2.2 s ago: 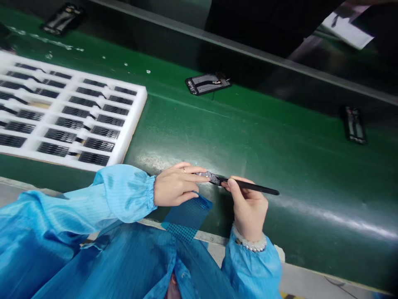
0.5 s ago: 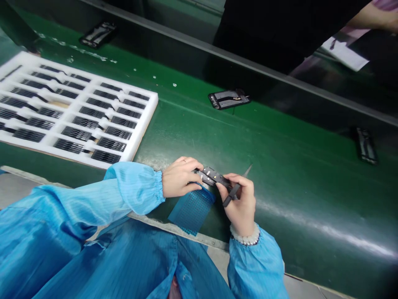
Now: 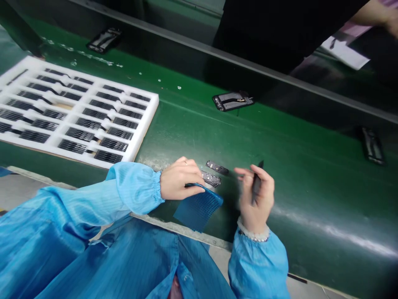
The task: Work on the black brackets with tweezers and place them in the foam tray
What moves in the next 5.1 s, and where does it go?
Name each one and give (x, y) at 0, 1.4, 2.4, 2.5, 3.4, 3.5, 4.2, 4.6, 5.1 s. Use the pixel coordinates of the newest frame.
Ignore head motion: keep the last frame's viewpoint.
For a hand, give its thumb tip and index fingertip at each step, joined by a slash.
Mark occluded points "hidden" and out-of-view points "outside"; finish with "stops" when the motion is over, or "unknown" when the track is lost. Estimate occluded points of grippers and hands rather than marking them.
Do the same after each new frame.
black tweezers: (257, 180) (239, 198) (236, 198) (239, 198) (248, 184) (248, 184) (248, 185) stops
blue film sheet with small stickers: (198, 208) (195, 209) (194, 211) (194, 211) (191, 213) stops
left hand: (206, 189)/(204, 188) (204, 191)/(199, 191) stops
right hand: (244, 177)/(248, 166) (216, 194)/(214, 187) (213, 196)/(211, 190) (215, 196)/(214, 189) (230, 177)/(228, 176) (230, 177)/(228, 177) (230, 179)/(228, 178) stops

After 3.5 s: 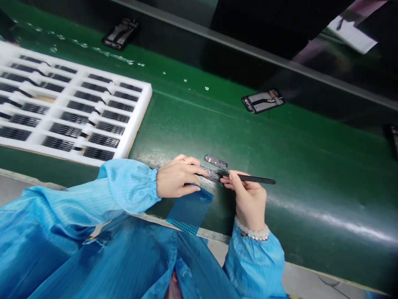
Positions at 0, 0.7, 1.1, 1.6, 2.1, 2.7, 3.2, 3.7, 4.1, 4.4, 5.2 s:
black tweezers: (248, 178) (248, 180) (248, 182) (248, 182) (248, 182) (225, 181) (236, 173) (239, 189) (230, 193) (255, 195) (237, 191)
blue film sheet with small stickers: (190, 209) (189, 210) (189, 210) (189, 209) (189, 209) (191, 204) (190, 205) (197, 200) (198, 204) (197, 203) (191, 205)
small black bracket: (210, 174) (210, 174) (209, 174) (209, 174) (210, 174) (205, 171) (216, 162) stops
left hand: (200, 187)/(197, 189) (200, 187)/(196, 189) (200, 187)/(197, 189) (199, 186)/(196, 188) (200, 185)/(197, 187) (199, 182)/(200, 181) (199, 181)/(197, 180) (201, 180)/(199, 180) (203, 188)/(207, 178) (202, 184)/(201, 185) (200, 185)/(197, 188)
right hand: (229, 172)/(228, 171) (229, 173)/(228, 172) (228, 176)/(226, 174) (229, 175)/(227, 173) (228, 175)/(227, 173) (214, 181)/(213, 172) (222, 172)/(225, 166) (220, 185)/(225, 176) (213, 188)/(218, 183) (249, 191)/(240, 174) (214, 188)/(213, 182)

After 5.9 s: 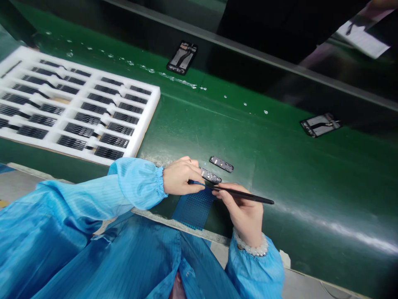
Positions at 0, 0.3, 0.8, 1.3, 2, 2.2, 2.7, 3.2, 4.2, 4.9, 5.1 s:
black tweezers: (242, 194) (246, 194) (252, 186) (249, 185) (247, 191) (248, 194) (226, 183) (231, 188) (258, 199) (241, 198) (241, 198)
blue film sheet with small stickers: (193, 207) (194, 206) (193, 210) (193, 210) (193, 210) (193, 210) (193, 208) (193, 206) (201, 202) (197, 206) (198, 206)
small black bracket: (211, 176) (211, 176) (213, 178) (213, 179) (213, 179) (213, 178) (209, 175) (211, 176) (224, 164) stops
right hand: (219, 191)/(218, 185) (224, 190)/(223, 185) (231, 179)/(230, 178) (230, 178)/(229, 178) (227, 184)/(227, 180) (227, 186)/(227, 181) (216, 185)/(216, 173) (219, 186)/(217, 178) (239, 191)/(236, 178) (218, 194)/(218, 186) (218, 194)/(217, 186)

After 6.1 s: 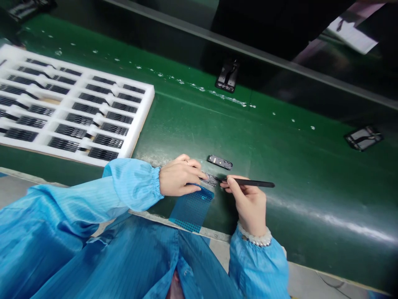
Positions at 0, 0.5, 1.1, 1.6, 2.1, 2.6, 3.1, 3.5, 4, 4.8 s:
black tweezers: (247, 182) (244, 181) (244, 181) (243, 189) (241, 189) (227, 190) (234, 183) (238, 169) (238, 170) (241, 196)
blue film sheet with small stickers: (192, 208) (192, 209) (192, 209) (191, 209) (191, 209) (191, 207) (191, 206) (193, 205) (196, 203) (199, 197)
small black bracket: (209, 179) (209, 179) (209, 179) (208, 179) (208, 179) (205, 173) (214, 168) (219, 158) stops
left hand: (202, 188)/(197, 189) (201, 188)/(197, 189) (201, 187)/(197, 189) (201, 187)/(197, 188) (201, 187)/(196, 188) (201, 186)/(198, 185) (200, 183)/(197, 182) (202, 185)/(197, 184) (203, 184)/(200, 182) (203, 181)/(207, 173)
right hand: (227, 177)/(226, 177) (226, 177)/(224, 176) (225, 178)/(224, 176) (224, 185)/(223, 179) (224, 185)/(222, 180) (222, 185)/(216, 175) (223, 179)/(219, 175) (226, 167)/(228, 160) (227, 168)/(230, 159) (226, 185)/(227, 173)

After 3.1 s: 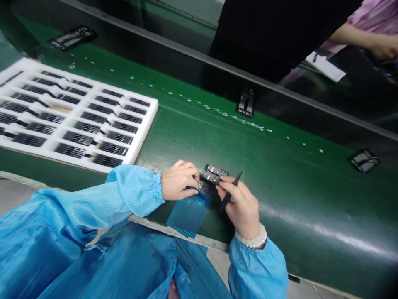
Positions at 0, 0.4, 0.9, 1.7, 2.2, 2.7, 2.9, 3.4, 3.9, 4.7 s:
black tweezers: (230, 192) (233, 179) (233, 179) (237, 204) (229, 208) (235, 206) (234, 203) (232, 201) (233, 201) (237, 192)
blue film sheet with small stickers: (189, 213) (191, 213) (195, 210) (197, 204) (191, 208) (191, 211) (191, 211) (184, 211) (184, 212) (180, 215)
small black bracket: (212, 177) (216, 168) stops
left hand: (198, 192)/(195, 190) (200, 193)/(196, 192) (201, 192)/(198, 191) (201, 189)/(205, 181) (204, 195)/(205, 187) (201, 195)/(200, 192) (202, 196)/(201, 192) (202, 196)/(199, 196) (201, 195)/(197, 194) (198, 198)/(194, 199)
right hand: (220, 187)/(216, 184) (223, 176)/(224, 170) (224, 177)/(226, 168) (223, 194)/(224, 182) (213, 194)/(215, 187) (216, 200)/(216, 192) (217, 201)/(216, 192) (213, 200)/(212, 193) (214, 199)/(214, 193) (220, 187)/(220, 185)

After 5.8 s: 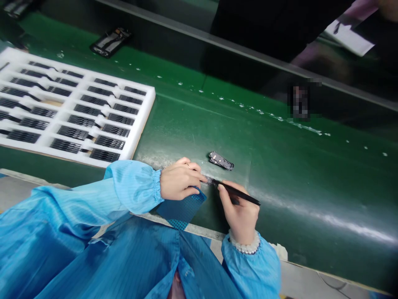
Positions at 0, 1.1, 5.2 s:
black tweezers: (235, 191) (239, 172) (252, 168)
blue film sheet with small stickers: (182, 208) (179, 188) (187, 177)
small black bracket: (208, 180) (219, 159) hidden
left hand: (200, 192)/(197, 191) (192, 176)/(194, 167) (67, 99)/(77, 96)
right hand: (221, 187)/(221, 183) (223, 171)/(226, 164) (237, 165)/(244, 157)

